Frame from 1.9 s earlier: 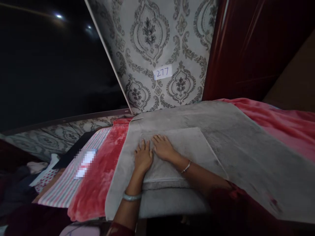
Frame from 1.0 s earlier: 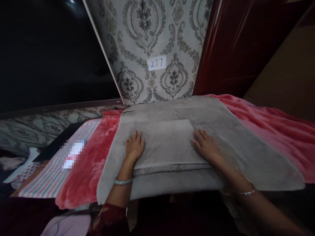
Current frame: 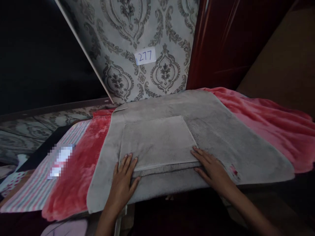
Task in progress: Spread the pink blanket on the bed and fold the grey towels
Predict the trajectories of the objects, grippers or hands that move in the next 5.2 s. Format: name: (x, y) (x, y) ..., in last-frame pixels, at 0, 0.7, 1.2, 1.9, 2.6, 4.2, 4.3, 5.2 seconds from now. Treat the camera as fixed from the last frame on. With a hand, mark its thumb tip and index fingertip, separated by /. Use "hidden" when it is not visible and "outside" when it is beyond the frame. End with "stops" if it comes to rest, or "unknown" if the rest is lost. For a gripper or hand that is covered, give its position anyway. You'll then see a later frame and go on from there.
folded grey towel: (157, 143) (159, 145) (157, 142) (163, 149) (164, 151) (157, 150) (157, 151) (165, 146)
left hand: (136, 174)/(137, 158) (120, 178)/(129, 161) (108, 158)/(112, 150) (128, 122)/(127, 122) (146, 134)/(144, 127) (126, 148)/(122, 141) (127, 149)/(122, 141) unknown
right hand: (197, 166)/(191, 151) (204, 162)/(191, 148) (203, 140)/(196, 135) (187, 120)/(185, 117) (169, 130)/(169, 122) (192, 144)/(189, 129) (192, 144)/(189, 129) (190, 163)/(184, 150)

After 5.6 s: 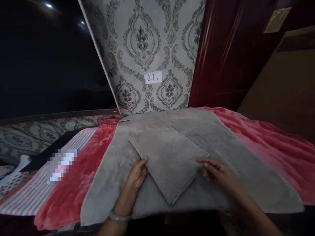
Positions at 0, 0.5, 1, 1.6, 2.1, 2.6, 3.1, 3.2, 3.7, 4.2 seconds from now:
folded grey towel: (166, 158) (169, 160) (168, 159) (158, 168) (154, 162) (152, 161) stops
left hand: (146, 157)/(149, 152) (150, 161)/(148, 151) (150, 159)/(146, 148) (135, 158)/(135, 154) (132, 140)/(126, 134) (143, 150)/(142, 141) (142, 150)/(142, 141) (141, 150)/(141, 142) (136, 148)/(137, 143) (129, 149)/(132, 144)
right hand: (200, 168)/(193, 164) (187, 141)/(187, 142) (185, 146)/(187, 146) (176, 147)/(174, 143) (171, 143)/(171, 134) (161, 133)/(163, 125) (155, 144)/(153, 136) (155, 154)/(152, 143) (161, 180)/(151, 164) (147, 161)/(141, 150)

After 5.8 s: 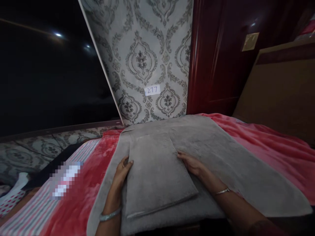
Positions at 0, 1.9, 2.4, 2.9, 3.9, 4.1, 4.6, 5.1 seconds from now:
folded grey towel: (157, 170) (161, 146) (258, 173) hidden hidden hidden hidden hidden
right hand: (176, 157)/(172, 153) (177, 137)/(177, 130) outside unknown

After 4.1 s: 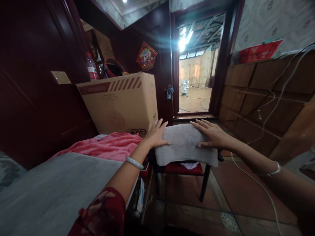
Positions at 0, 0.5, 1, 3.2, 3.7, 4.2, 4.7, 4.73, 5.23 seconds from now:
left hand: (169, 143)/(166, 123) (167, 144)/(170, 127) (158, 153)/(161, 135) unknown
right hand: (195, 144)/(189, 123) (201, 141)/(191, 125) (196, 146)/(186, 127) unknown

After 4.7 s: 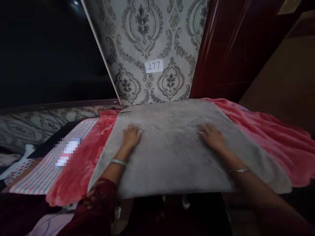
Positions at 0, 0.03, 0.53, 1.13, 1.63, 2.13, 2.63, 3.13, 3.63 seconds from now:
left hand: (143, 134)/(141, 129) (149, 136)/(147, 130) (143, 155)/(142, 144) (128, 164)/(124, 154) (157, 176)/(157, 160) (115, 163)/(112, 153) (153, 130)/(152, 124) (131, 116)/(129, 113) (129, 113)/(126, 111)
right hand: (202, 133)/(202, 127) (193, 135)/(193, 128) (191, 148)/(190, 138) (206, 158)/(203, 147) (183, 171)/(180, 157) (211, 163)/(208, 155) (174, 128)/(172, 122) (191, 115)/(190, 111) (197, 111)/(197, 107)

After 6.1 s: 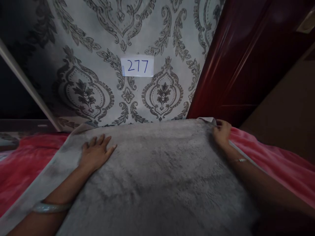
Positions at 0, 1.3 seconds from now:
large grey towel with embroidery: (150, 177) (152, 205)
left hand: (113, 145)/(109, 136) (111, 154)/(108, 144)
right hand: (209, 123)/(211, 119) (215, 174)/(211, 160)

